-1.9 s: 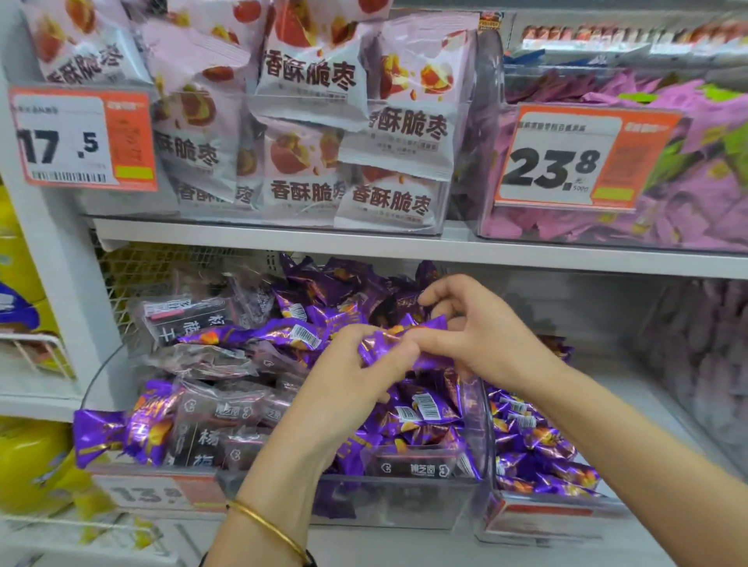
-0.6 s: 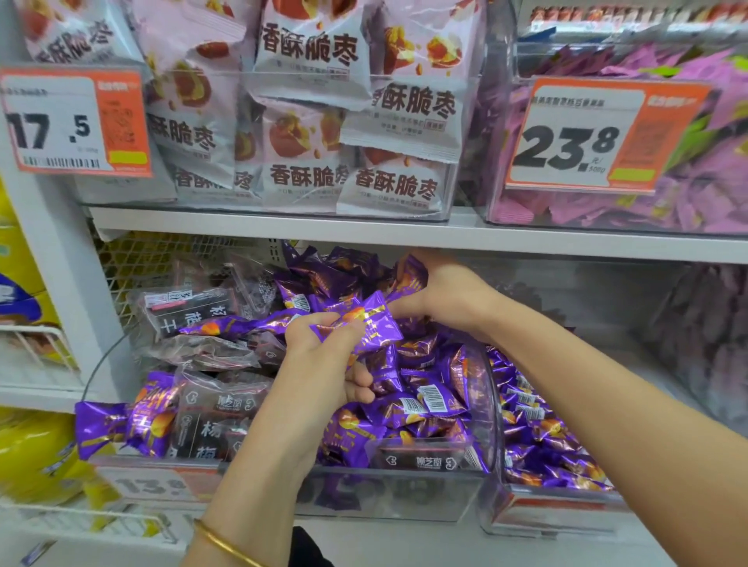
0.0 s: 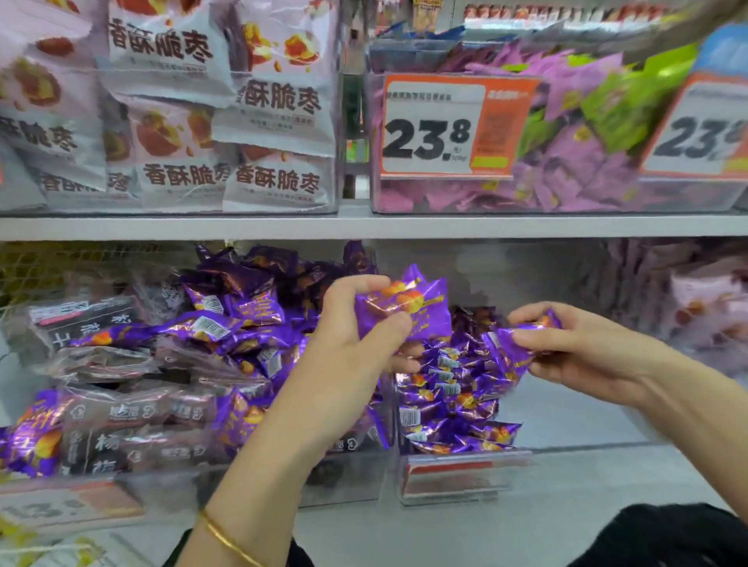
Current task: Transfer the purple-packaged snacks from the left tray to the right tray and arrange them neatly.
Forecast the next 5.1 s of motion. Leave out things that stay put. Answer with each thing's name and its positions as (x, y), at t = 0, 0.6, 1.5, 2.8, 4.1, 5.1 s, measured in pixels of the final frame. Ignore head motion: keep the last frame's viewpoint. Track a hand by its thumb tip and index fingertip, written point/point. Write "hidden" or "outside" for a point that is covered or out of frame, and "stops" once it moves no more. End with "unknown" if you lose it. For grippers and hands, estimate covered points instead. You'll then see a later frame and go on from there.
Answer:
purple snack packet: (406, 307) (495, 319) (494, 313) (555, 413) hidden hidden
purple snack packet: (517, 345) (544, 395) (521, 402) (516, 397) hidden hidden
left hand: (405, 312)/(401, 280) (495, 316)/(482, 293) (494, 312)/(479, 290) (526, 412)/(526, 384) (346, 313)/(358, 302) (346, 330)/(365, 308)
right hand: (512, 341)/(510, 321) (553, 420)/(532, 379) (530, 411)/(533, 380) (576, 441)/(561, 406) (391, 324)/(375, 313) (394, 344)/(393, 317)

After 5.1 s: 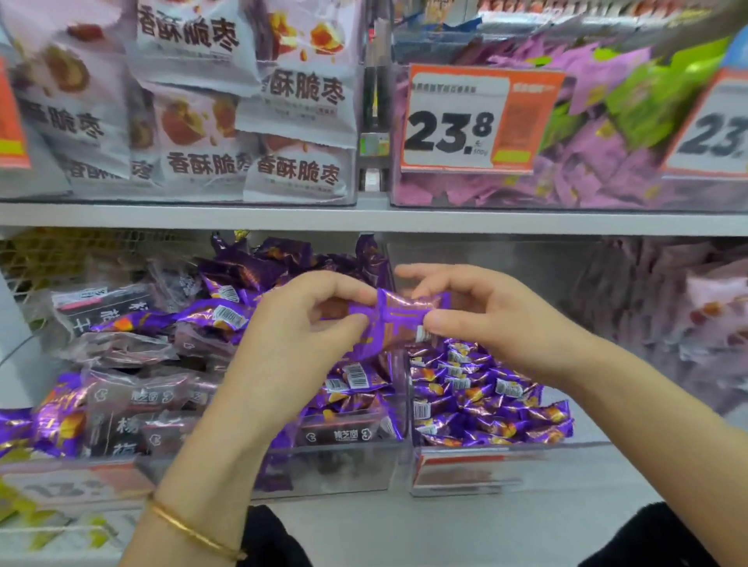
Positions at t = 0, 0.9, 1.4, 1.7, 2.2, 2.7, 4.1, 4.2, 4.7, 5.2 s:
purple snack packet: (395, 321) (586, 419) (586, 410) (582, 420) (563, 417) (560, 415) (538, 418) (537, 419) stops
left hand: (364, 320)/(384, 299) (545, 429)/(548, 420) (558, 437)/(545, 416) (555, 434)/(541, 417) (542, 418)/(540, 415) (559, 438)/(542, 414) (502, 407)/(534, 399) (500, 407)/(533, 400) (496, 382)/(518, 386) (496, 373)/(525, 373)
right hand: (412, 336)/(411, 309) (615, 436)/(587, 406) (612, 416)/(595, 387) (608, 444)/(588, 415) (590, 439)/(589, 425) (579, 390)/(584, 404) (574, 448)/(566, 424) (569, 448)/(560, 424) (559, 397)/(542, 388) (567, 392)/(546, 378)

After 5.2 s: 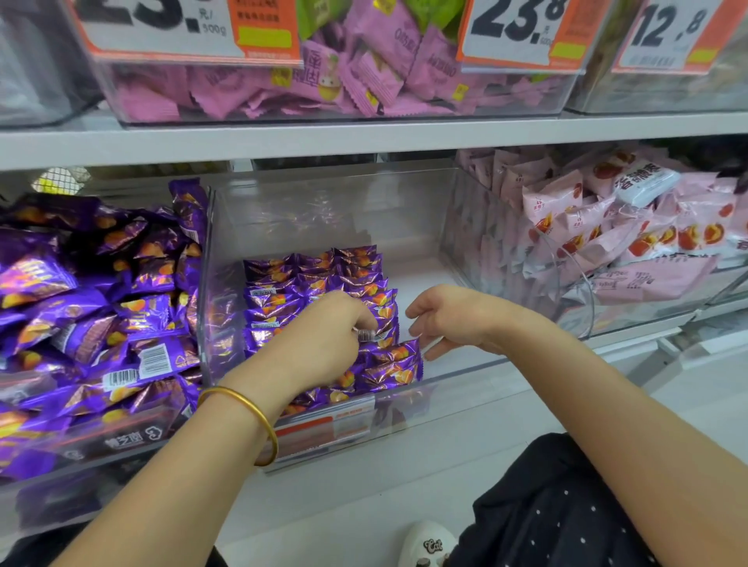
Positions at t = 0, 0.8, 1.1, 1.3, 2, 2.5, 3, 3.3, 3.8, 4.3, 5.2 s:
purple snack packet: hidden hidden hidden (31, 303) (28, 274) (204, 232) (424, 257) (427, 286) (432, 303) (398, 262) (399, 253)
purple snack packet: hidden hidden hidden hidden outside (120, 223) (348, 239) (366, 242) (380, 251) (353, 231) (357, 237)
left hand: (343, 322)/(378, 316) outside outside outside outside (106, 250)/(115, 179) (307, 230)/(328, 217) (351, 246)/(365, 213) (357, 255)/(374, 221) (351, 234)/(341, 216) (361, 236)/(335, 208)
right hand: (422, 327)/(407, 316) (55, 342)/(7, 266) (67, 308)/(9, 262) (47, 309)/(27, 261) (93, 254)/(52, 261) (252, 225)/(221, 236) (445, 245)/(436, 256) (448, 281)/(439, 272) (418, 307)/(429, 274) (402, 266)/(402, 237) (400, 263)/(417, 242)

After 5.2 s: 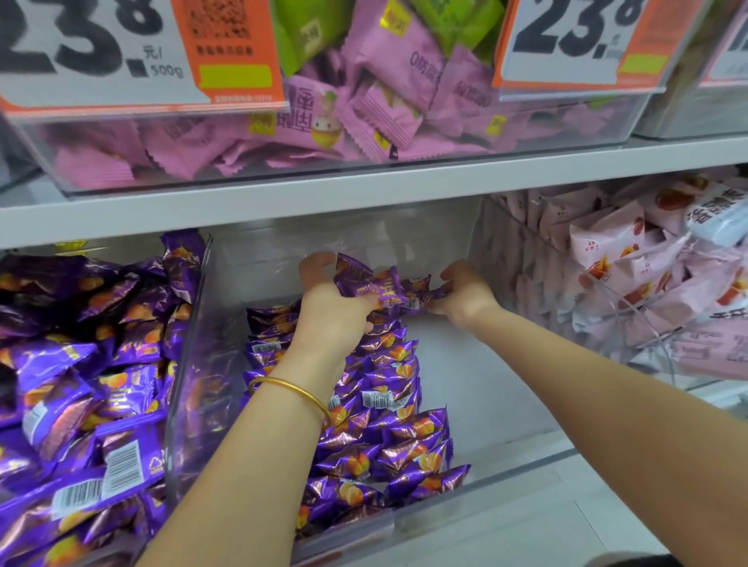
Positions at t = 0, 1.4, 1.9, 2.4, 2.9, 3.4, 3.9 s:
purple snack packet: (372, 286) (425, 314) (425, 312) (425, 315) hidden hidden hidden
left hand: (375, 286)/(346, 254) (356, 296)/(342, 252) (357, 296)/(342, 253) (361, 297)/(347, 255) (117, 348)/(149, 318) outside outside/(4, 308)
right hand: (422, 305)/(441, 280) (439, 333)/(444, 295) (427, 334)/(449, 286) (436, 329)/(454, 283) (183, 358)/(146, 343) (156, 337)/(117, 308) (3, 363)/outside

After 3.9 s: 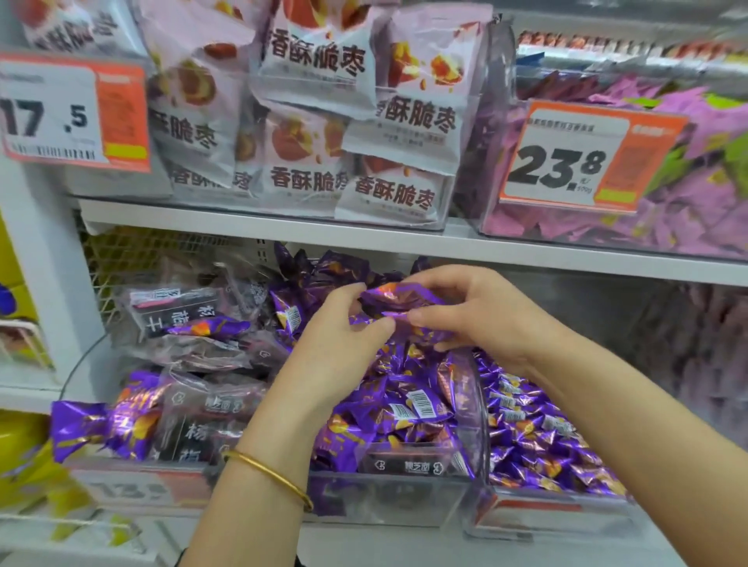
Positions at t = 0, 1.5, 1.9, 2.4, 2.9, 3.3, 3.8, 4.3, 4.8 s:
purple snack packet: (397, 300) (309, 285) (315, 291) (321, 297) (352, 285) (510, 325) (592, 335) (590, 366) (626, 409)
purple snack packet: hidden (354, 361) (356, 353) (354, 357) (407, 326) (607, 356) (625, 402) (605, 407) (612, 401)
left hand: (387, 317)/(376, 285) (311, 283)/(303, 271) (317, 292)/(307, 278) (322, 294)/(310, 275) (354, 291)/(351, 273) (509, 333)/(512, 305) (600, 333)/(586, 318) (602, 365)/(590, 346) (635, 415)/(626, 388)
right hand: (404, 317)/(391, 290) (340, 311)/(370, 315) (376, 367)/(368, 332) (349, 376)/(347, 340) (403, 332)/(400, 310) (604, 361)/(622, 346) (628, 413)/(621, 382) (607, 410)/(603, 374) (636, 419)/(623, 393)

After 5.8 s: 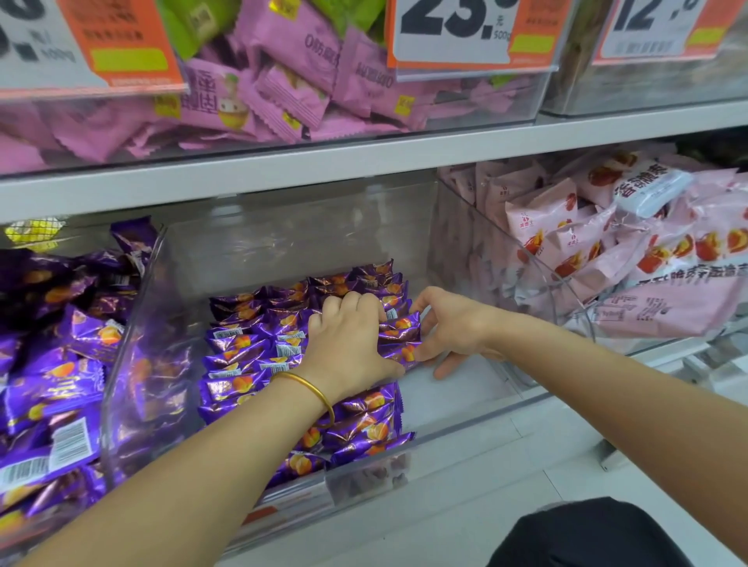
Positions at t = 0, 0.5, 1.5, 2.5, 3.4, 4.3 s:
purple snack packet: hidden hidden hidden hidden (33, 449) outside
left hand: (408, 363)/(383, 312) (368, 334)/(366, 299) outside outside outside outside
right hand: (413, 360)/(409, 319) (416, 363)/(419, 313) (70, 359)/(108, 303) outside (14, 463)/(37, 370) outside

